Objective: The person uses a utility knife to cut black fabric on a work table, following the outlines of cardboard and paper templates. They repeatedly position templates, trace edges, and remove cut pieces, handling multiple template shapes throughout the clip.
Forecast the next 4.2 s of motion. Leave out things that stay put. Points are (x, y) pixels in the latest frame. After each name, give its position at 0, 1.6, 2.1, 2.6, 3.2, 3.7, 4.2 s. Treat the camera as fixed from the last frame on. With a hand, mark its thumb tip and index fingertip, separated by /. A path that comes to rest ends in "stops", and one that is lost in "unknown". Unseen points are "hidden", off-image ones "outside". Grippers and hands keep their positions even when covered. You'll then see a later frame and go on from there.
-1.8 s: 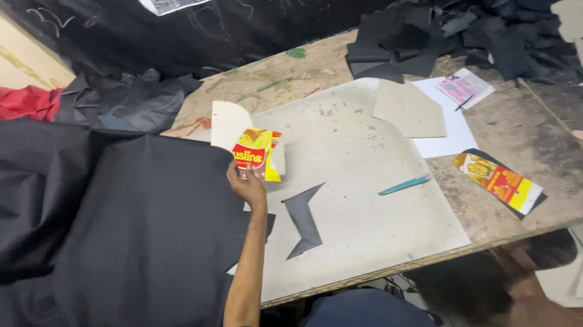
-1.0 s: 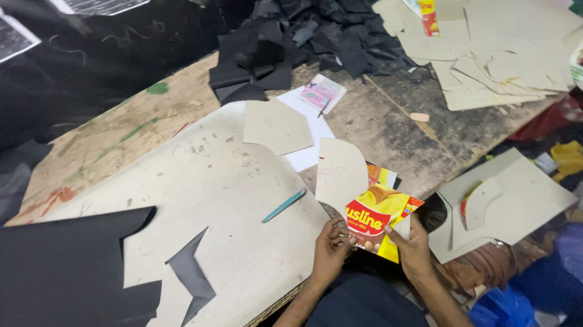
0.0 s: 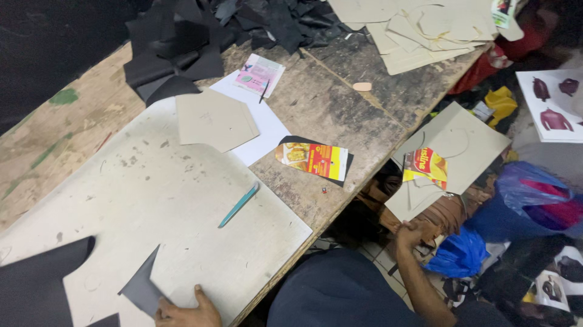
large black fabric sheet: (36, 291) outside outside outside hidden hidden hidden
left hand: (201, 285)/(164, 298) outside unknown
right hand: (403, 214)/(411, 210) outside outside outside outside outside outside

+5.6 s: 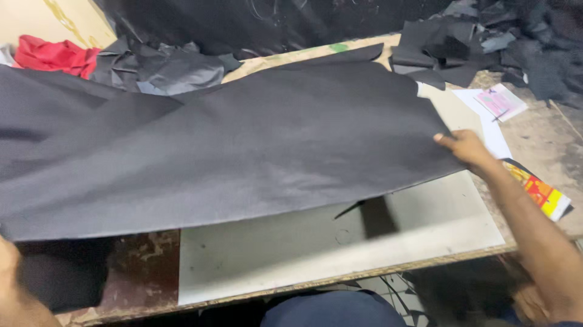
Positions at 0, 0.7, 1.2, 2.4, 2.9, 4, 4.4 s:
large black fabric sheet: (237, 150) (235, 191) (260, 192) (280, 170) (276, 195) stops
yellow and red tapered template: (537, 191) (537, 191) (537, 191) (537, 191) (537, 191) (537, 191) outside
left hand: (4, 226)/outside (271, 236)/(260, 215) (273, 168)/(261, 143) (207, 93)/(182, 83) (348, 279)/(341, 240) (317, 219)/(290, 208) (431, 202)/(412, 175)
right hand: (435, 137)/(441, 145) (403, 207)/(413, 197) (430, 267)/(423, 256) outside (341, 269)/(339, 257) (455, 194)/(464, 178) (481, 199)/(486, 180)

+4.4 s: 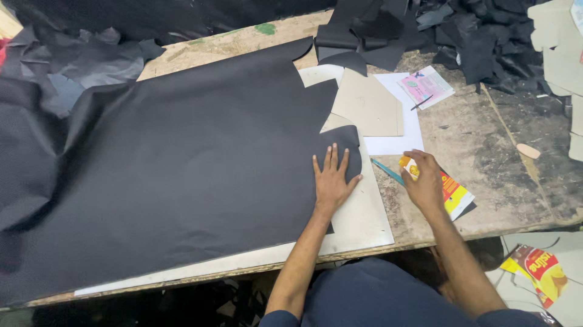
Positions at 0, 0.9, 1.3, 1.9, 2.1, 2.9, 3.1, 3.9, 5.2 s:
yellow and red tapered template: (445, 189) (453, 177) (425, 156) (464, 176) stops
white tag-shaped cardboard template with hole: hidden hidden hidden hidden hidden hidden hidden (314, 216) (338, 216)
left hand: (358, 175)/(343, 149) (267, 213)/(248, 201) (264, 208)/(240, 197) (247, 235)/(223, 222) (245, 238)/(223, 225) (254, 253)/(238, 240) (257, 257)/(241, 243) (262, 236)/(249, 222) (316, 244)/(307, 214)
right hand: (403, 171)/(408, 152) (467, 192)/(482, 178) (440, 161)/(445, 148) (452, 179)/(475, 156) (479, 159)/(508, 135) (525, 105)/(559, 86) (543, 106)/(579, 94) (301, 241)/(289, 231) (386, 233)/(378, 219)

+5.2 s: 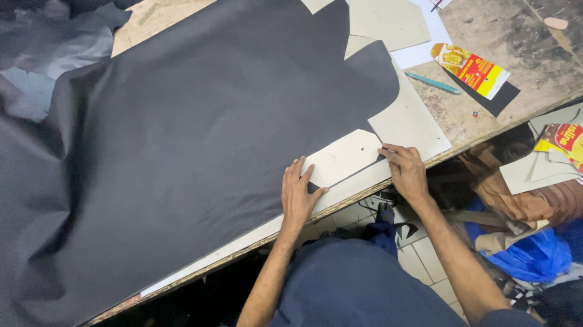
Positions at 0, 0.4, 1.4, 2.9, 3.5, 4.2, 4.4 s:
teal utility knife: (434, 83) (434, 83) (434, 83) (427, 84) (393, 169) (395, 206) (415, 179)
left hand: (327, 190)/(311, 165) (328, 186)/(313, 163) (327, 190)/(313, 166) (340, 161)/(376, 151) (350, 161)/(383, 154) (354, 168)/(387, 162) (358, 163)/(390, 160)
right hand: (390, 160)/(380, 149) (382, 163)/(380, 150) (374, 166)/(377, 152) (427, 85)/(424, 78) (389, 169)/(397, 154) (387, 203)/(387, 185) (409, 188)/(401, 174)

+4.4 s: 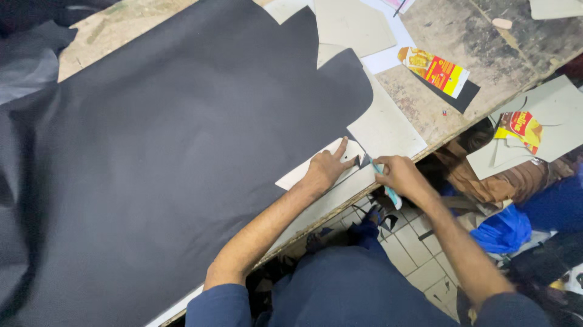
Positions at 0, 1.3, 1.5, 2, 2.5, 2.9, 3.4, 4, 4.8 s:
teal utility knife: (386, 184) (286, 158) (284, 162) (332, 128) (335, 142) (355, 150) (290, 175) (334, 191) (354, 132)
white tag-shaped cardboard template with hole: (322, 164) (314, 159) (312, 164) (304, 168) (302, 169) (308, 164) (326, 155) (326, 153) (319, 156)
left hand: (331, 166)/(360, 160) (312, 184)/(302, 167) (306, 191)/(300, 172) (294, 185)/(305, 156) (297, 182)/(318, 143) (294, 158)/(312, 143) (314, 148)/(307, 149) (305, 147)/(312, 140) (302, 163)/(287, 151)
right hand: (381, 185)/(373, 173) (284, 168)/(270, 167) (280, 175)/(265, 172) (337, 129)/(320, 132) (347, 143)/(328, 137) (367, 160)/(353, 153) (293, 178)/(281, 170) (338, 194)/(323, 186) (346, 141)/(351, 131)

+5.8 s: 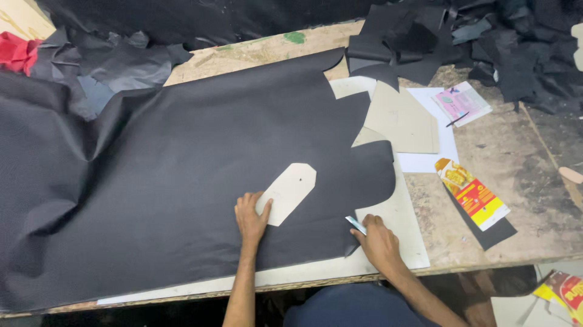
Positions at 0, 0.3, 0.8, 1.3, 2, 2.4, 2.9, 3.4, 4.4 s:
teal utility knife: (356, 225) (338, 234) (328, 242) (331, 244) (359, 259) (372, 180) (435, 51) (445, 28) (434, 94)
white tag-shaped cardboard template with hole: (287, 193) (274, 198) (264, 208) (270, 207) (275, 202) (273, 206) (274, 215) (273, 218) (277, 203)
tag-shaped black fabric piece: (310, 242) (310, 242) (310, 242) (316, 243) (324, 234) (365, 188) (425, 29) (426, 23) hidden
left hand: (271, 201)/(262, 193) (259, 206)/(251, 198) (250, 215)/(243, 208) (254, 214)/(247, 208) (259, 210)/(253, 204) (257, 213)/(251, 207) (258, 221)/(252, 215) (257, 224)/(251, 218) (259, 211)/(258, 207)
right hand: (352, 232)/(364, 226) (343, 237)/(346, 232) (335, 251)/(341, 243) (336, 250)/(339, 233) (365, 253)/(352, 248) (378, 182)/(371, 178) (424, 48)/(431, 49) (434, 30)/(433, 29) (425, 104)/(422, 98)

